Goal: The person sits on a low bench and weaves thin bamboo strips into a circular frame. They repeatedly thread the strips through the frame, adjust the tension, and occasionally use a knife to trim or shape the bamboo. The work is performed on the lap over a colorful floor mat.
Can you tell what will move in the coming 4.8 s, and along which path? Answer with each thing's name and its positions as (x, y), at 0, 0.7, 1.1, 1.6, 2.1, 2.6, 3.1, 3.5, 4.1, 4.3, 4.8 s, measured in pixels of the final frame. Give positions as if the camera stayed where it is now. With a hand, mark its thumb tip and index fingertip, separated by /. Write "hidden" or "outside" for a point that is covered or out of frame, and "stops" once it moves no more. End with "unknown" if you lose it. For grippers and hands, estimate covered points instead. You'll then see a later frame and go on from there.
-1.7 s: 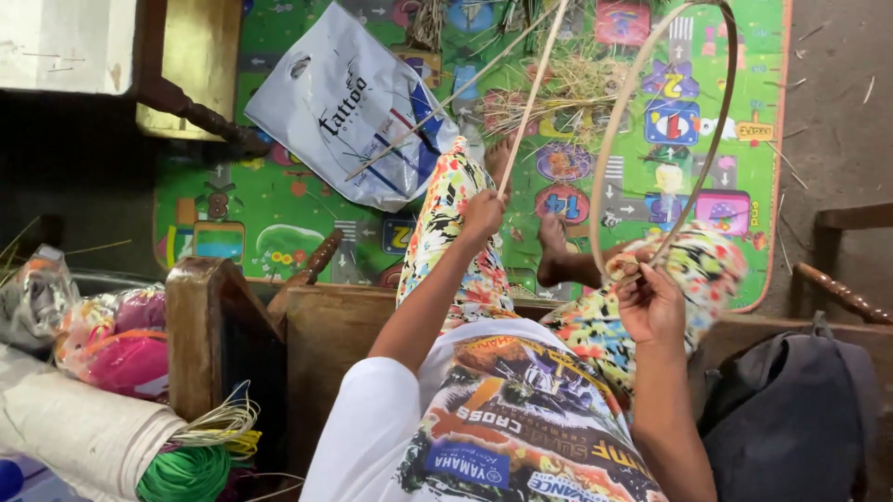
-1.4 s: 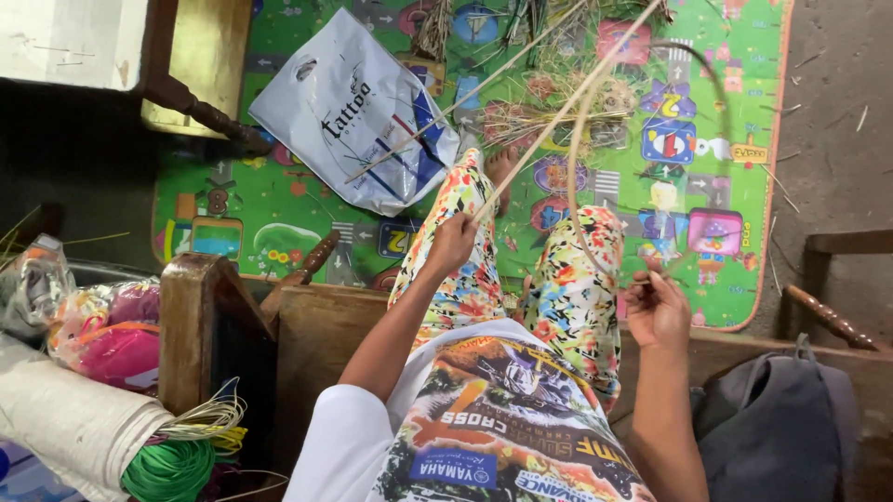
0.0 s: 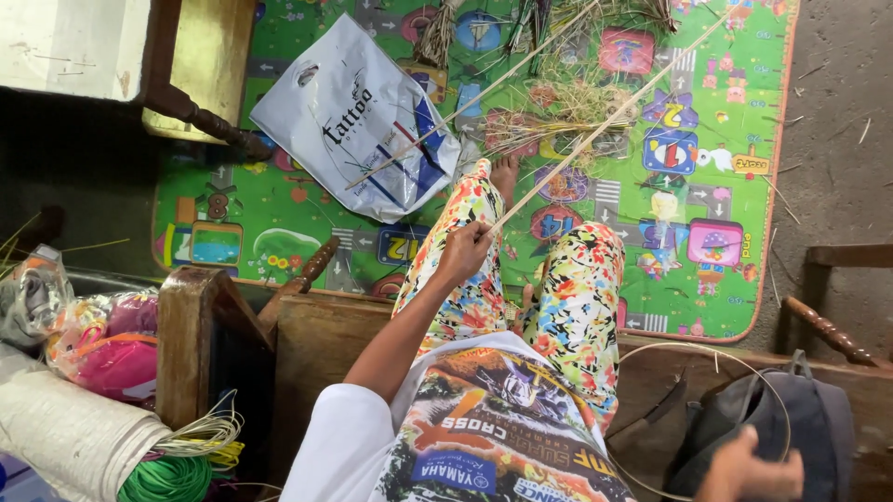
long pale straight bamboo strip: (611, 120) (609, 122) (609, 120) (617, 115) (614, 114) (609, 133) (603, 165) (593, 164) (625, 152) (634, 148) (721, 215)
left hand: (490, 238)/(493, 236) (494, 236)/(495, 233) (494, 234)/(496, 231) (494, 234)/(496, 231) (495, 235)/(494, 232) (494, 238)/(493, 237) (531, 265)/(529, 268) (534, 235)/(536, 246) (579, 204)/(594, 205) (579, 204)/(592, 206) (557, 287)/(558, 297)
right hand: (750, 433)/(801, 454) (561, 269)/(608, 242) (562, 269)/(611, 240) (565, 269)/(613, 241) (565, 270)/(614, 241) (564, 269)/(613, 241) (545, 241)/(545, 243) (557, 231)/(571, 224) (524, 255)/(637, 175) (523, 256)/(636, 172) (504, 318)/(595, 247)

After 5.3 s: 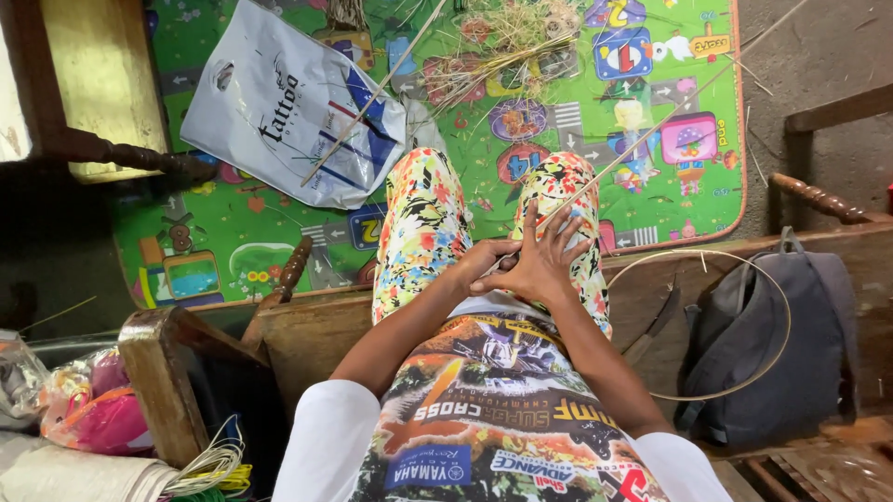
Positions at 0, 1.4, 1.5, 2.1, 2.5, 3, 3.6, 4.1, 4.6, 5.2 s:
long pale straight bamboo strip: (656, 128) (642, 144) (644, 143) (631, 145) (623, 151) (622, 149) (630, 141) (626, 141) (630, 133) (603, 144)
left hand: (521, 242)/(525, 249) (528, 217)/(539, 212) (530, 215)/(539, 210) (525, 219)/(534, 213) (522, 219)/(532, 213) (524, 215)/(537, 211) (516, 232)/(525, 221) (517, 232)/(525, 220) (511, 229)/(518, 219) (510, 219)/(521, 210)
right hand: (472, 290)/(538, 199) (482, 247)/(572, 169) (477, 251)/(567, 170) (474, 257)/(561, 178) (492, 251)/(573, 174) (477, 258)/(554, 172) (467, 279)/(534, 192) (465, 278)/(536, 190) (471, 271)/(539, 187) (461, 260)/(532, 179)

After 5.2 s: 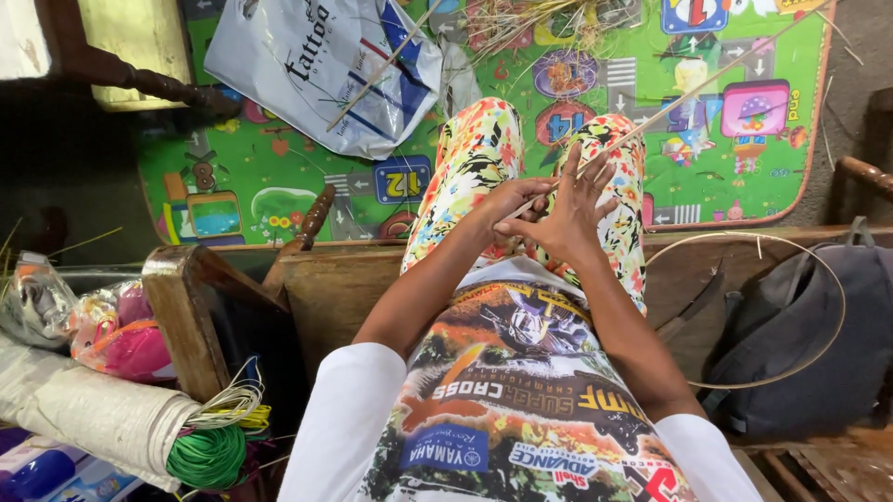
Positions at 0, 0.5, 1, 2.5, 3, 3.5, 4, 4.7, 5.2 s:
long pale straight bamboo strip: (667, 109) (673, 110) (655, 133) (597, 184) (603, 181) (641, 139) (553, 198) (486, 224) (435, 236)
left hand: (548, 186)/(560, 177) (546, 190)/(560, 183) (519, 213)/(537, 207) (388, 302)/(404, 289) (445, 274)/(450, 289) (499, 230)/(512, 224) (401, 280)/(418, 270) (401, 261)/(409, 268) (450, 242)/(456, 235)
right hand: (494, 227)/(581, 144) (496, 233)/(593, 146) (524, 209)/(560, 171) (569, 189)/(589, 163) (560, 198)/(655, 115) (535, 199)/(621, 126) (547, 191)/(576, 152) (539, 193)/(650, 119) (569, 176)/(617, 147)

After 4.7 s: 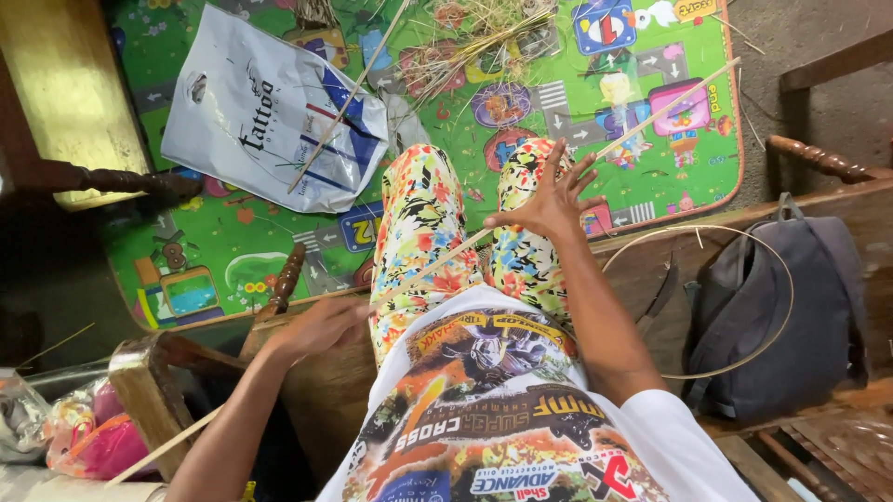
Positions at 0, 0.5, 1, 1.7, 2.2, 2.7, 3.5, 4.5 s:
long pale straight bamboo strip: (440, 261) (393, 280) (394, 287) (229, 370) (342, 257) (470, 130) (572, 210) (377, 76)
left hand: (366, 310)/(376, 316) (407, 285)/(414, 276) (344, 324)/(355, 314) (326, 330)/(362, 312) (377, 231)/(372, 206) (336, 206)/(333, 205) (352, 212)/(344, 182) (335, 248)/(331, 247)
right hand: (483, 224)/(568, 141) (508, 204)/(548, 169) (504, 212)/(603, 135) (622, 134)/(665, 124) unknown

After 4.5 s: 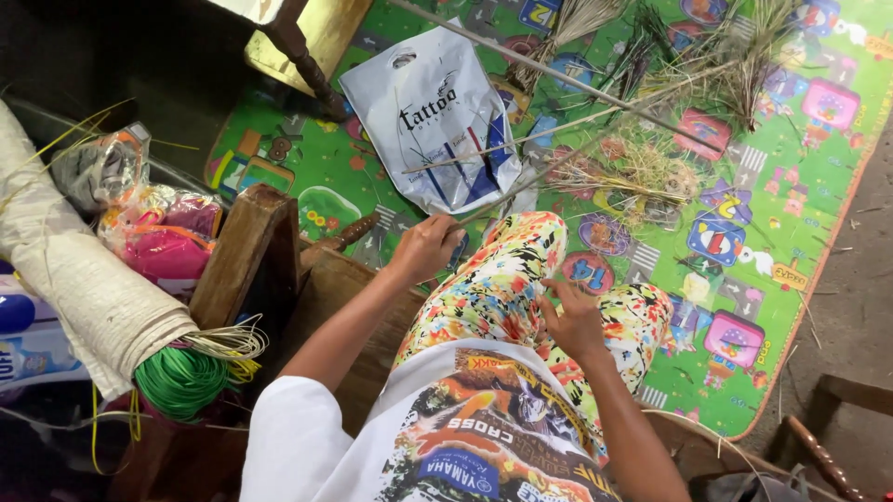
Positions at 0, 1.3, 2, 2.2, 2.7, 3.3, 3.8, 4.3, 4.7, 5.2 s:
round bamboo hoop: (677, 471) (863, 438) (495, 49) (446, 15) hidden hidden hidden hidden hidden hidden
long pale straight bamboo strip: (579, 148) (604, 282) stops
left hand: (461, 233)/(457, 231) (540, 299)/(540, 287) (443, 93)/(450, 81) (398, 32)/(402, 19) (454, 51)/(388, 16) (547, 283)/(543, 240) stops
right hand: (535, 299)/(540, 282) (752, 438)/(758, 439) (564, 319)/(590, 298) (567, 319)/(587, 307) (578, 315)/(628, 296) (605, 316)/(647, 310) (594, 310)/(630, 294) stops

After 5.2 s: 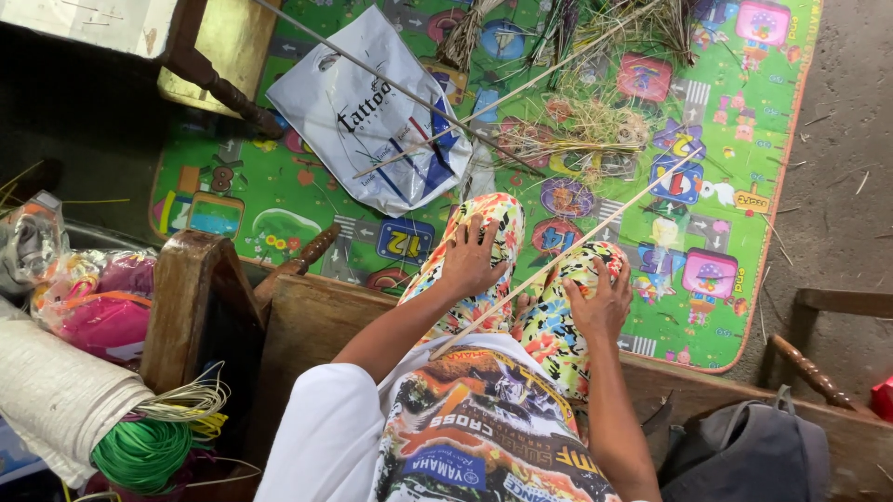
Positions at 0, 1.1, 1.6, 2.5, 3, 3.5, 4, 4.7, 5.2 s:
round bamboo hoop: hidden hidden hidden (238, 22) (636, 103) (593, 157) (589, 171) (599, 171) (569, 199)
left hand: (506, 266)/(495, 222) (506, 266)/(495, 223) (482, 208)/(453, 171) (346, 3)/outside (447, 65)/(459, 43) (464, 114)/(476, 101) (466, 130)/(473, 117) (480, 177)/(477, 156) (462, 175)/(465, 156)
right hand: (564, 282)/(594, 260) (564, 282)/(595, 259) (565, 282)/(596, 259) (569, 284)/(598, 262) (645, 252)/(647, 242) (625, 265)/(638, 249) (626, 272)/(638, 256) (596, 276)/(611, 271) (634, 281)/(661, 257)

